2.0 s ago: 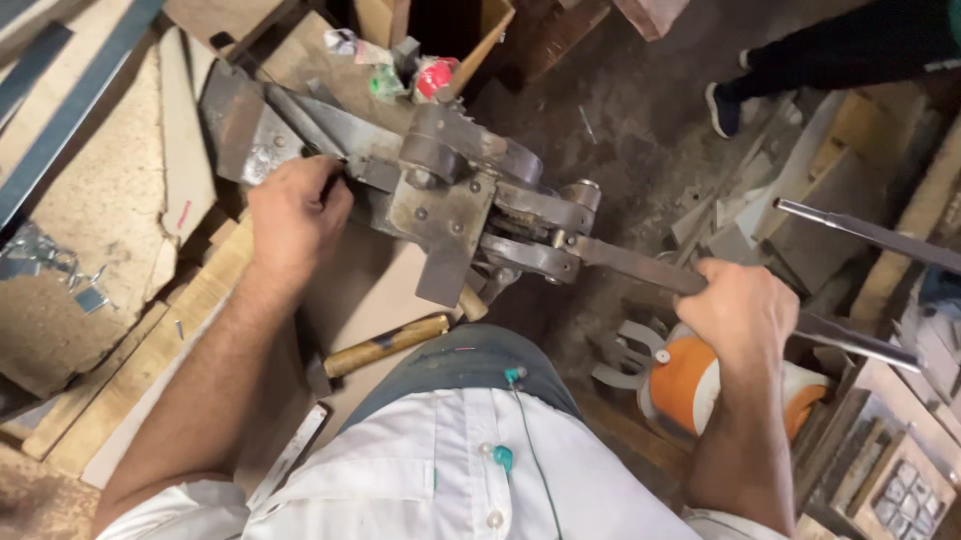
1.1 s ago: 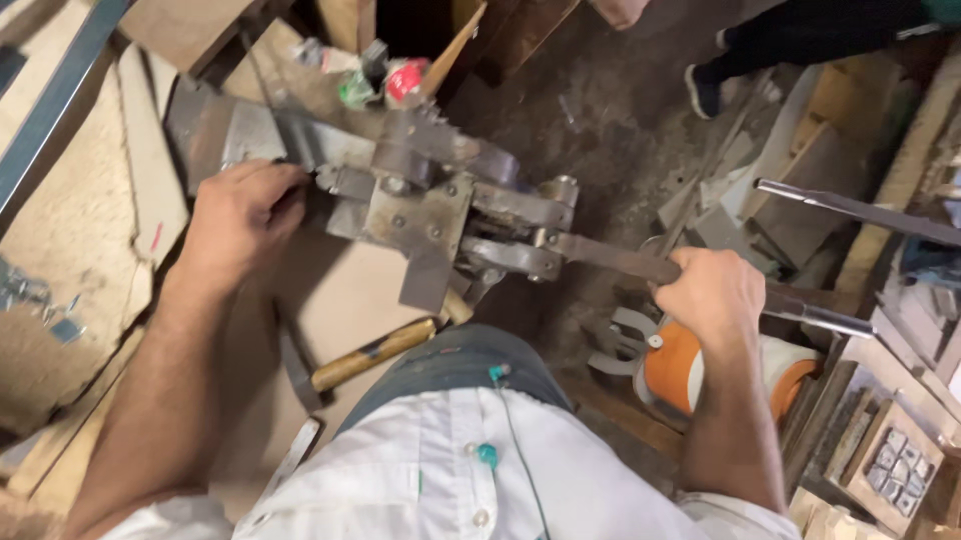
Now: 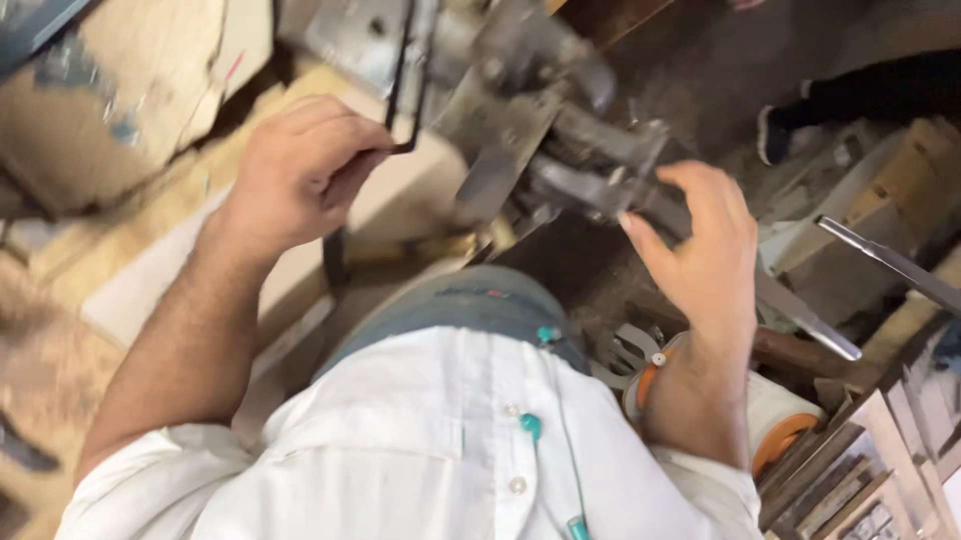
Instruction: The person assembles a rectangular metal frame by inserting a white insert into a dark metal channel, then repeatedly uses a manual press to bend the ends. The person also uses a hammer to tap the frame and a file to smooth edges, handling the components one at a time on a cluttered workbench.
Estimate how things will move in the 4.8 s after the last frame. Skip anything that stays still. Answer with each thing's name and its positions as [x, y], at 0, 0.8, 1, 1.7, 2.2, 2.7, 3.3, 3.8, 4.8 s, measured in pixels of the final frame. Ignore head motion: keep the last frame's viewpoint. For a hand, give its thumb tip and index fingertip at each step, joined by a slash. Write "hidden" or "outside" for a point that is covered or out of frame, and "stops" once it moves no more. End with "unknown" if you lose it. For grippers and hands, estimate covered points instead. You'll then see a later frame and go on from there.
bent dark metal strip: [411, 60] [266, 342] [184, 374] [207, 346] [233, 339] [225, 358] [198, 267] [370, 78] [330, 57]
white-faced wooden insert: [293, 337] [293, 337] [282, 335] [237, 325] [261, 325] [271, 332] [292, 325] [292, 335] [292, 335]
left hand: [377, 155]/[381, 146] [190, 381]/[168, 372] [193, 388]/[196, 371] [165, 335]/[170, 292] [209, 328]/[208, 289] [205, 354]/[212, 319] [220, 281]/[197, 266] [371, 107]/[368, 96] [373, 66]/[381, 72]
right hand: [622, 227]/[658, 180] [326, 348]/[310, 323] [269, 397]/[245, 368] [226, 383]/[222, 349] [248, 396]/[245, 353] [260, 410]/[253, 374] [313, 353]/[308, 320] [671, 260]/[714, 234] [708, 275]/[734, 264]

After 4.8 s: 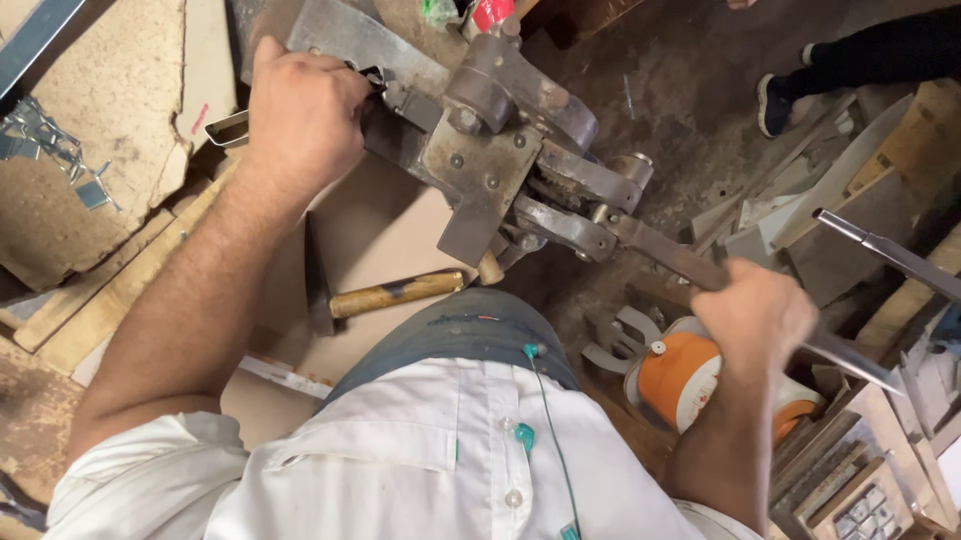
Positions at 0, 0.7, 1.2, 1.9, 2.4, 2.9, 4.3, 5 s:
bent dark metal strip: [297, 104] [289, 100] [309, 283] [187, 417] [189, 405] [191, 424] [179, 430] [198, 413]
white-faced wooden insert: [278, 375] [278, 375] [278, 375] [254, 380] [200, 411] [212, 423] [205, 432] [217, 415]
metal press lever: [751, 300] [750, 301] [723, 297] stops
left hand: [344, 109]/[353, 114] [348, 101]/[356, 106] [325, 270]/[310, 248] [112, 390]/[124, 384] [117, 379]/[129, 371] [137, 406]/[151, 391] [94, 465]/[101, 408] [136, 442]/[130, 387]
right hand: [699, 295]/[725, 281] [692, 290]/[715, 278] [476, 333]/[483, 306] [267, 405]/[259, 368] [211, 450]/[206, 402] [231, 463]/[222, 425] [267, 462]/[254, 414] [285, 436]/[274, 401]

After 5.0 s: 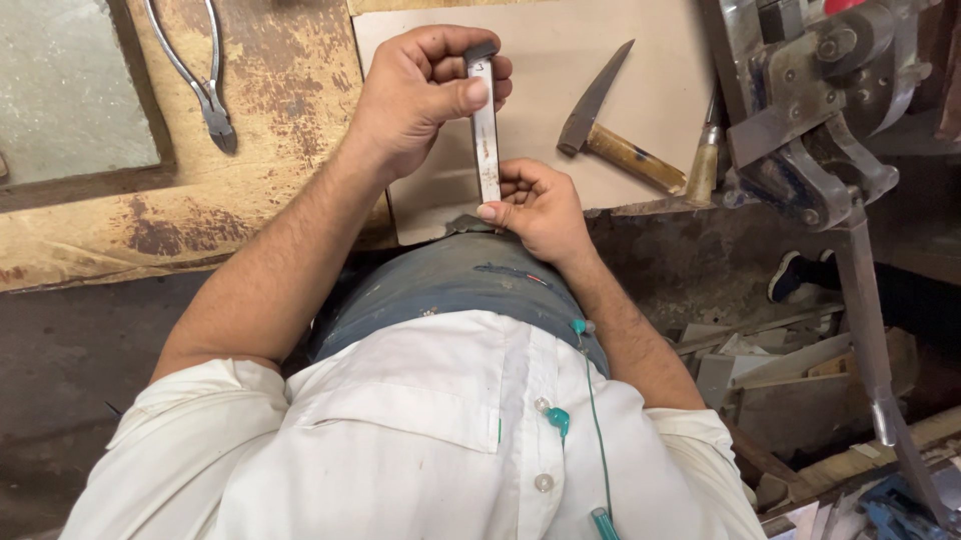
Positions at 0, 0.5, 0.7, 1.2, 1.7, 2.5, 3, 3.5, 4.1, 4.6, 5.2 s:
bent dark metal strip: [475, 120] [469, 123] [465, 120] [471, 125] [465, 121] [332, 187] [249, 256] [244, 254] [338, 174] [364, 167] [363, 178]
white-faced wooden insert: [485, 135] [480, 133] [475, 130] [481, 136] [477, 130] [337, 211] [246, 284] [227, 289] [294, 222] [309, 209] [319, 195]
left hand: [487, 83]/[490, 42] [449, 51]/[477, 59] [440, 46]/[466, 53] [444, 57]/[467, 55] [442, 54]/[462, 53] [293, 131]/[339, 132] [181, 216]/[224, 197] [181, 203]/[235, 198] [328, 145]/[370, 156] [362, 170]/[387, 173] [357, 202]/[390, 180]
right hand: [484, 207]/[485, 174] [484, 209]/[485, 171] [488, 214]/[487, 167] [498, 217]/[499, 173] [497, 217]/[500, 164] [428, 151]/[428, 126] unknown

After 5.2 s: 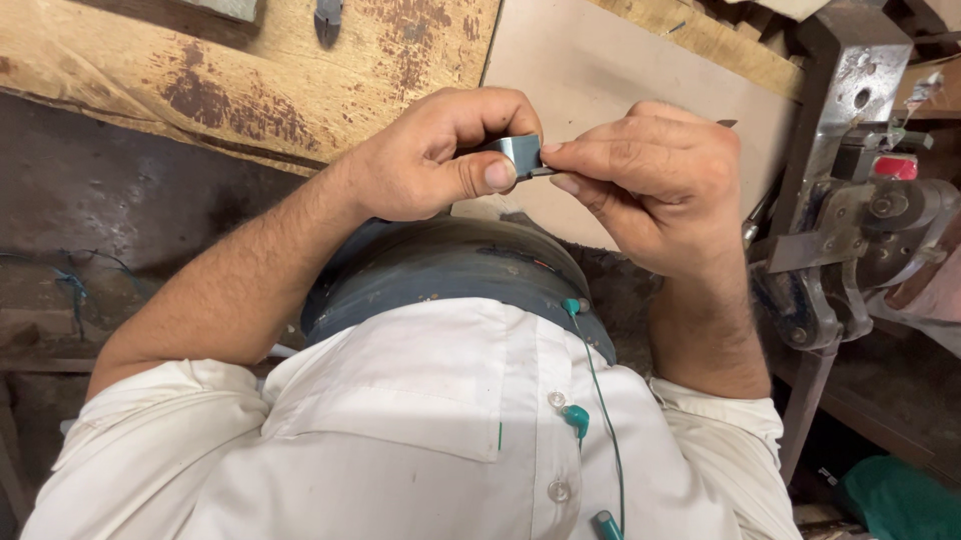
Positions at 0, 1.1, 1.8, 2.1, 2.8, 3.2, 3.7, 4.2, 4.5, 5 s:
bent dark metal strip: [510, 156] [517, 150] [520, 162] [509, 158] [509, 139] [483, 147] [552, 184] [596, 245] [606, 251] [581, 192]
white-faced wooden insert: [529, 175] [531, 168] hidden hidden hidden [483, 175] [561, 204] [602, 263] [613, 270] [596, 236]
thin needle file: [634, 141] [637, 138] [593, 100] [579, 88] [555, 118] [572, 103] [606, 91] stops
left hand: [510, 183]/[521, 166] [515, 171]/[531, 164] [533, 190]/[529, 171] [515, 192]/[512, 156] [513, 169]/[507, 138] [494, 128]/[516, 117] [543, 153]/[566, 131] [607, 231]/[598, 211] [595, 282]/[593, 256] [561, 252]/[555, 222]
right hand: [547, 177]/[553, 150] [552, 169]/[556, 144] [572, 117]/[572, 129] [550, 75]/[554, 55] [530, 112]/[531, 98] [541, 112]/[554, 85] [557, 230]/[554, 196] [639, 236]/[621, 202] [655, 239]/[633, 219] [646, 207]/[611, 174]

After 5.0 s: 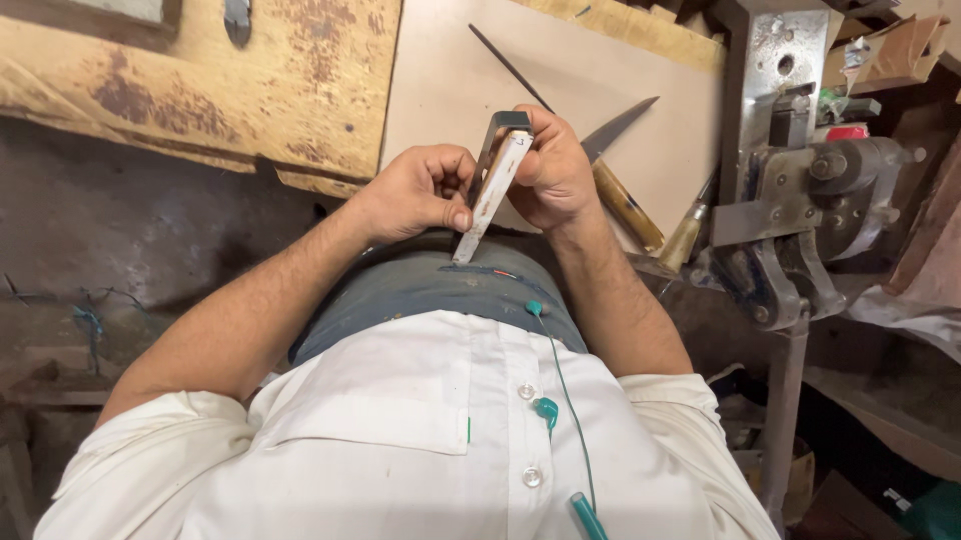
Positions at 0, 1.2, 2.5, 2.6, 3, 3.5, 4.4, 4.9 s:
bent dark metal strip: [486, 162] [429, 56] [721, 146] [733, 140] [707, 120] [678, 127] [333, 133] [212, 190]
white-faced wooden insert: [493, 197] [476, 134] stops
large metal shears: hidden hidden hidden hidden hidden outside [707, 147] outside
left hand: [472, 221]/[469, 196] [424, 73]/[426, 77] [705, 167]/[713, 155] [718, 157]/[725, 150] [713, 121]/[715, 112] [683, 133]/[686, 125] [342, 127]/[337, 105] [213, 172]/[207, 160]
right hand: [533, 161]/[507, 138] [470, 130]/[484, 100] [931, 180]/[958, 170] outside outside outside [531, 139]/[519, 143] [402, 67]/[413, 96]

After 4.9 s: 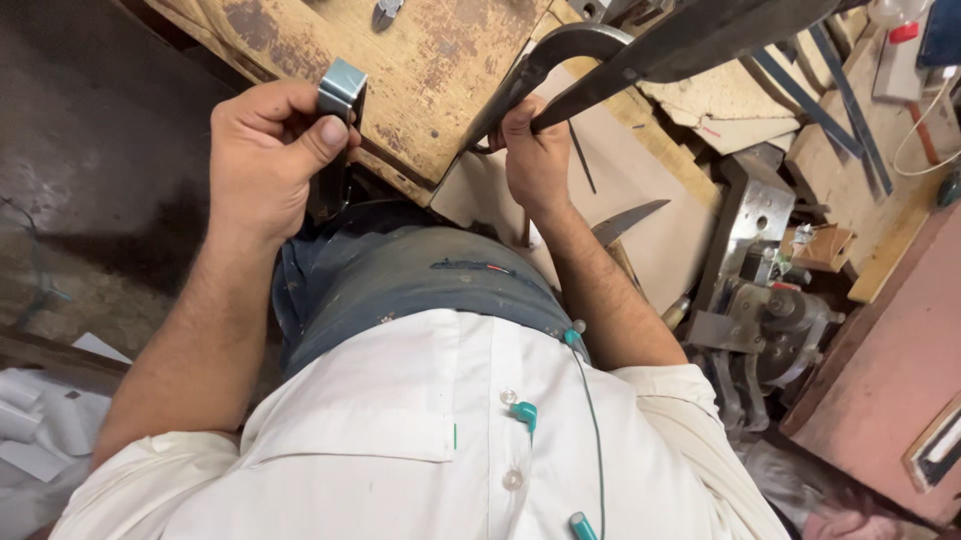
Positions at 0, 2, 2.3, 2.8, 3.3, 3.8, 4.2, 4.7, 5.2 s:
bent dark metal strip: [333, 135] outside outside outside outside outside outside outside outside
large metal shears: [631, 63] outside outside outside outside outside outside outside outside
left hand: [345, 120]/[343, 108] outside outside outside outside outside outside outside outside
right hand: [518, 107]/[506, 133] [508, 176]/[454, 138] [508, 179]/[452, 140] [509, 176]/[452, 139] [507, 175]/[449, 137] [509, 176]/[453, 136] [497, 186]/[470, 63] [500, 182]/[470, 57] [503, 182]/[469, 53]

